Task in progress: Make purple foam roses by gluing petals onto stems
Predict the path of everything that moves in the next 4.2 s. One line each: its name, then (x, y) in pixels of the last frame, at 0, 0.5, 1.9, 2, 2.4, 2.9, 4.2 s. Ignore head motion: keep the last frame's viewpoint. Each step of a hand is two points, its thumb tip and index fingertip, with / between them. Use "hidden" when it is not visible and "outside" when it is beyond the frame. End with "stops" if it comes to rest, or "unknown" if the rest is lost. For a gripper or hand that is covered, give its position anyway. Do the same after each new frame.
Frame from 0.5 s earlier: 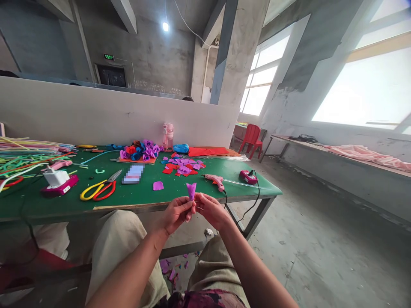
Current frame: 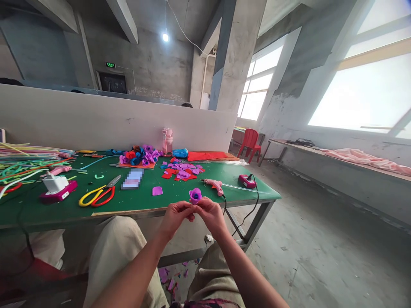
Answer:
purple foam rose bud: (195, 195) (197, 195) (204, 206) (202, 206) (193, 199) (195, 203) (157, 156)
left hand: (196, 206)/(196, 210) (199, 209)/(200, 212) (201, 215)/(201, 213) (203, 215)/(202, 216) (197, 208)/(196, 211) (197, 209)/(195, 211) (159, 159)/(159, 161)
right hand: (192, 206)/(190, 205) (195, 204)/(193, 208) (198, 212)/(198, 210) (197, 213)/(198, 210) (201, 209)/(201, 209) (193, 211)/(194, 204) (170, 187)/(169, 189)

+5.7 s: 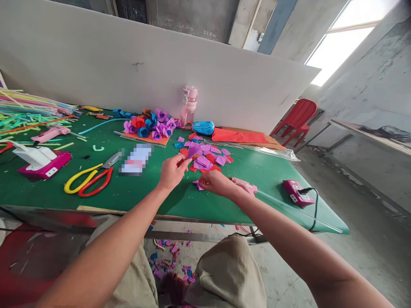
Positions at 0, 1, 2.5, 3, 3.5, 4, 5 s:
purple foam rose bud: (193, 151) (189, 149) (198, 159) (186, 151) (177, 151) (198, 167) (201, 173)
purple foam petal: (198, 185) (202, 173) (205, 168) (204, 162) (206, 174) (199, 191) (194, 194)
pink hot glue gun: (245, 186) (245, 186) (245, 186) (245, 186) (245, 186) (244, 186) (259, 194)
left hand: (192, 159)/(190, 166) (196, 162)/(193, 166) (204, 175)/(198, 176) (195, 164)/(192, 165) (198, 167)/(196, 164) (201, 187)/(197, 186) (195, 188)/(194, 189)
right hand: (203, 183)/(200, 189) (204, 174)/(204, 179) (207, 175)/(205, 178) (208, 161)/(207, 163) (202, 179)/(205, 183) (249, 188)/(246, 196) (265, 204)/(250, 197)

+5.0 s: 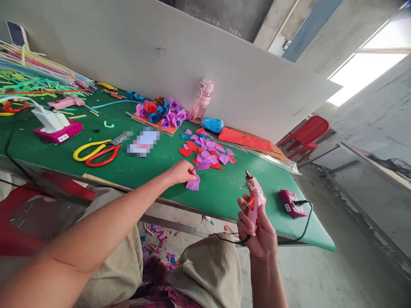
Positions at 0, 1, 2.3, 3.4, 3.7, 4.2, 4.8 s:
pink hot glue gun: (255, 195) (214, 184) (214, 185) (211, 185) (214, 187) (221, 186) (214, 186)
right hand: (259, 203)/(246, 195) (215, 194)/(211, 194) (216, 195)/(213, 191) (214, 195)/(212, 195) (216, 195)/(213, 195) (222, 195)/(221, 199) (217, 196)/(214, 194)

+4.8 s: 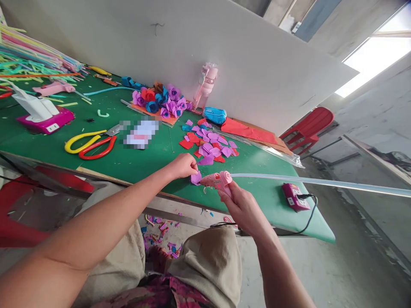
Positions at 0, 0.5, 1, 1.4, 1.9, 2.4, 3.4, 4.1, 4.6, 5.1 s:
purple foam rose bud: (206, 160) (206, 160) (207, 160) (206, 159) (206, 160) (207, 160) (207, 160) (211, 153) (223, 171) (213, 196)
purple foam petal: (196, 178) (195, 179) (195, 178) (195, 178) (195, 178) (195, 178) (196, 178) (204, 175) (219, 200) (244, 232)
pink hot glue gun: (219, 181) (217, 180) (222, 180) (218, 180) (218, 181) (217, 180) (224, 180) (240, 180) (242, 184) (242, 184)
left hand: (196, 173)/(196, 175) (196, 173)/(196, 175) (196, 173)/(196, 175) (195, 173)/(196, 176) (195, 173)/(195, 175) (195, 173)/(196, 175) (195, 172)/(195, 175) (210, 171)/(204, 169) (225, 192)/(219, 187) (199, 223)/(199, 218)
right hand: (221, 191)/(218, 189) (218, 190)/(216, 190) (223, 191)/(221, 191) (220, 191)/(217, 192) (220, 192)/(219, 192) (220, 191)/(217, 189) (226, 190)/(223, 191) (241, 177)/(244, 185) (225, 197)/(224, 201) (253, 236)/(240, 235)

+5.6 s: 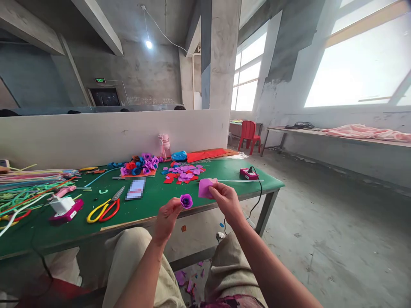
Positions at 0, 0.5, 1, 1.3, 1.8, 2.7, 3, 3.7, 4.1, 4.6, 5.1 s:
purple foam rose bud: (186, 201) (181, 194) (187, 194) (190, 195) (191, 195) (192, 195) (192, 195) (192, 195) (191, 195) (190, 198) (189, 198)
purple foam petal: (205, 188) (198, 191) (194, 193) (193, 194) (193, 196) hidden hidden hidden hidden hidden hidden
left hand: (184, 205)/(185, 209) (186, 204)/(187, 206) (191, 206)/(192, 211) (192, 207)/(193, 211) (193, 207)/(194, 210) (191, 206)/(194, 207) (192, 206)/(195, 208) (192, 206)/(195, 210) (194, 208)/(197, 209) (188, 205)/(192, 206) (189, 205)/(191, 206)
right hand: (209, 188)/(207, 194) (202, 190)/(199, 194) (199, 193)/(195, 197) (197, 195)/(193, 199) (196, 195)/(193, 199) (196, 196)/(193, 201) (195, 196)/(192, 201) (194, 202)/(190, 203) (192, 204)/(191, 202) (191, 208)/(190, 203) (191, 209)/(190, 204)

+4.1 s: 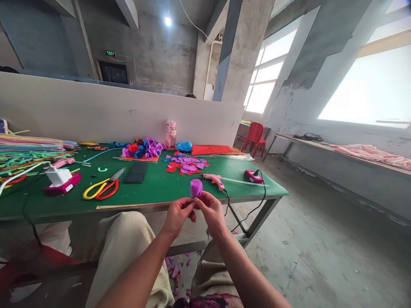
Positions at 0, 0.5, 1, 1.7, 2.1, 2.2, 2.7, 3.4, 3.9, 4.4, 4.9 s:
purple foam rose bud: (196, 188) (194, 191) (193, 190) (192, 192) (189, 191) (189, 191) (188, 190) (187, 188) (189, 190) (184, 187) (184, 186)
pink hot glue gun: (215, 180) (215, 180) (215, 180) (215, 180) (215, 180) (215, 180) (215, 180) (215, 180) (215, 179) (221, 171) (226, 185)
left hand: (198, 201)/(200, 203) (191, 198)/(194, 199) (192, 198)/(194, 199) (193, 200)/(194, 200) (193, 200)/(194, 197) (192, 199)/(193, 197) (191, 200)/(192, 197) (190, 198)/(190, 195) (192, 198)/(192, 195) (187, 195)/(187, 194) (186, 195)/(186, 194)
right hand: (196, 198)/(194, 194) (195, 201)/(193, 196) (194, 202)/(193, 197) (193, 204)/(195, 194) (197, 199)/(194, 198) (195, 200)/(194, 199) (194, 205)/(193, 208) (209, 197)/(207, 199) (219, 188)/(224, 191) (221, 178)/(221, 179) (228, 185)/(220, 189)

